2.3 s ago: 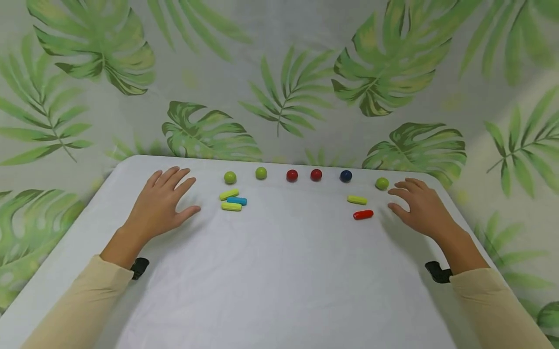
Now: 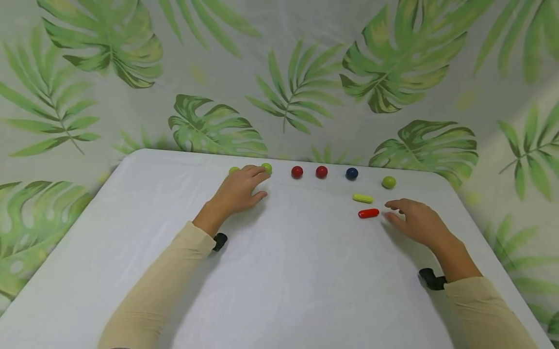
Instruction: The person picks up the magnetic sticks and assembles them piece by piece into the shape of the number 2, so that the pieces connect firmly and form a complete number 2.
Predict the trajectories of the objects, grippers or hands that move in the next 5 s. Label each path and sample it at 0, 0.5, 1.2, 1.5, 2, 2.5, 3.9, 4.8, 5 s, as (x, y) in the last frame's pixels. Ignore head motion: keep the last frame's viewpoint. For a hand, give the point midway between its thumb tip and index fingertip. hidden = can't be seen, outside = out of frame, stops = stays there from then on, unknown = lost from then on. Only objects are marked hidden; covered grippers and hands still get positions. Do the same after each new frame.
yellow-green magnetic stick: (362, 198) (362, 198) (362, 198) (362, 198) (365, 199) (360, 202) (287, 194) (276, 208) (281, 205)
left hand: (273, 184) (326, 193) (355, 196) (358, 194) (363, 199) (362, 203) (290, 193) (281, 205) (286, 204)
right hand: (388, 212) (390, 214) (395, 221) (395, 223) (399, 224) (394, 224) (395, 222) (390, 218) (391, 219)

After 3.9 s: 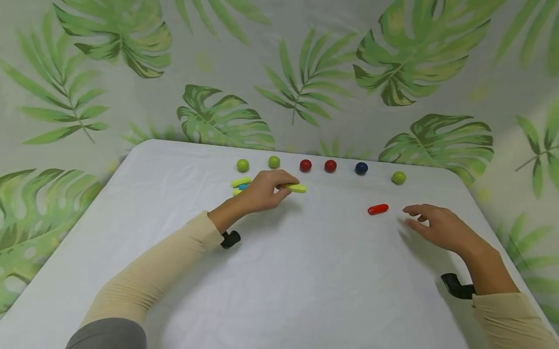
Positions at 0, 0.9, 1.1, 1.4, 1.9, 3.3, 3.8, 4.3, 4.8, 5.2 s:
yellow-green magnetic stick: (297, 188) (286, 201) (291, 199) (294, 199) (296, 200) (297, 200) (296, 200) (298, 196) (297, 196) (300, 193)
left hand: (299, 187) (289, 199) (294, 198) (295, 196) (301, 199) (301, 199) (300, 199) (302, 197) stops
right hand: (405, 218) (400, 215) (401, 215) (400, 211) (394, 210) (349, 166) (342, 163) (333, 165) (331, 169) (329, 174)

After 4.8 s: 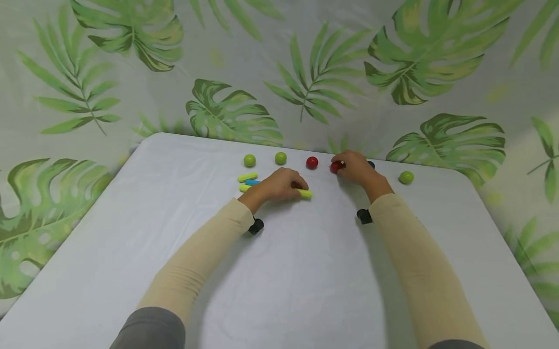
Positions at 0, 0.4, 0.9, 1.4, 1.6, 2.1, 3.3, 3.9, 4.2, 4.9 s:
red magnetic ball: (336, 167) (337, 172) (341, 184) (338, 197) (334, 198) (332, 199) (325, 194) stops
left hand: (307, 192) (311, 190) (310, 190) (309, 187) (309, 190) (311, 192) (314, 193) (313, 192) (313, 192) (279, 167)
right hand: (338, 167) (336, 172) (340, 184) (338, 197) (335, 198) (332, 198) (325, 195) stops

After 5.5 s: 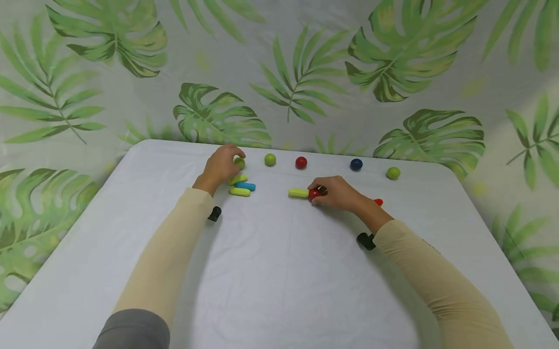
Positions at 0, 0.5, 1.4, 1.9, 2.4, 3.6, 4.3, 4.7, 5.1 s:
green magnetic ball: (238, 162) (239, 163) (238, 163) (243, 161) (252, 191) (275, 195) (280, 193) (283, 190) (283, 187)
left hand: (247, 162) (247, 165) (246, 163) (252, 162) (258, 192) (279, 194) (285, 191) (288, 189) (288, 186)

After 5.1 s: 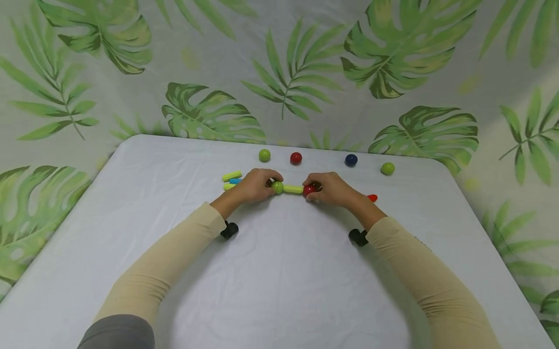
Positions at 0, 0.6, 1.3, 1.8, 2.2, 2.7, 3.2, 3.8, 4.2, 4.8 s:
right hand: (307, 193) (308, 193) (309, 195) (353, 195) (393, 213) (391, 211) (385, 208) (377, 202) (369, 202) (367, 201)

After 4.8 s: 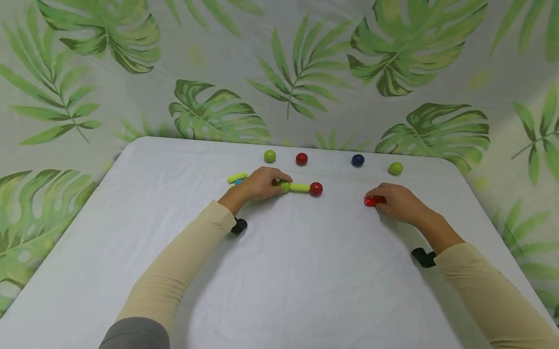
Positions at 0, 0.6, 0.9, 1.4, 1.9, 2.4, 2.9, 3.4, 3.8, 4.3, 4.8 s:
red magnetic stick: (375, 201) (374, 200) (373, 199) (361, 202) (340, 204) (331, 201) (329, 200) (325, 200) stops
right hand: (374, 202) (372, 200) (373, 199) (361, 200) (341, 201) (332, 197) (330, 196) (328, 195) (328, 194) (330, 194) (337, 193)

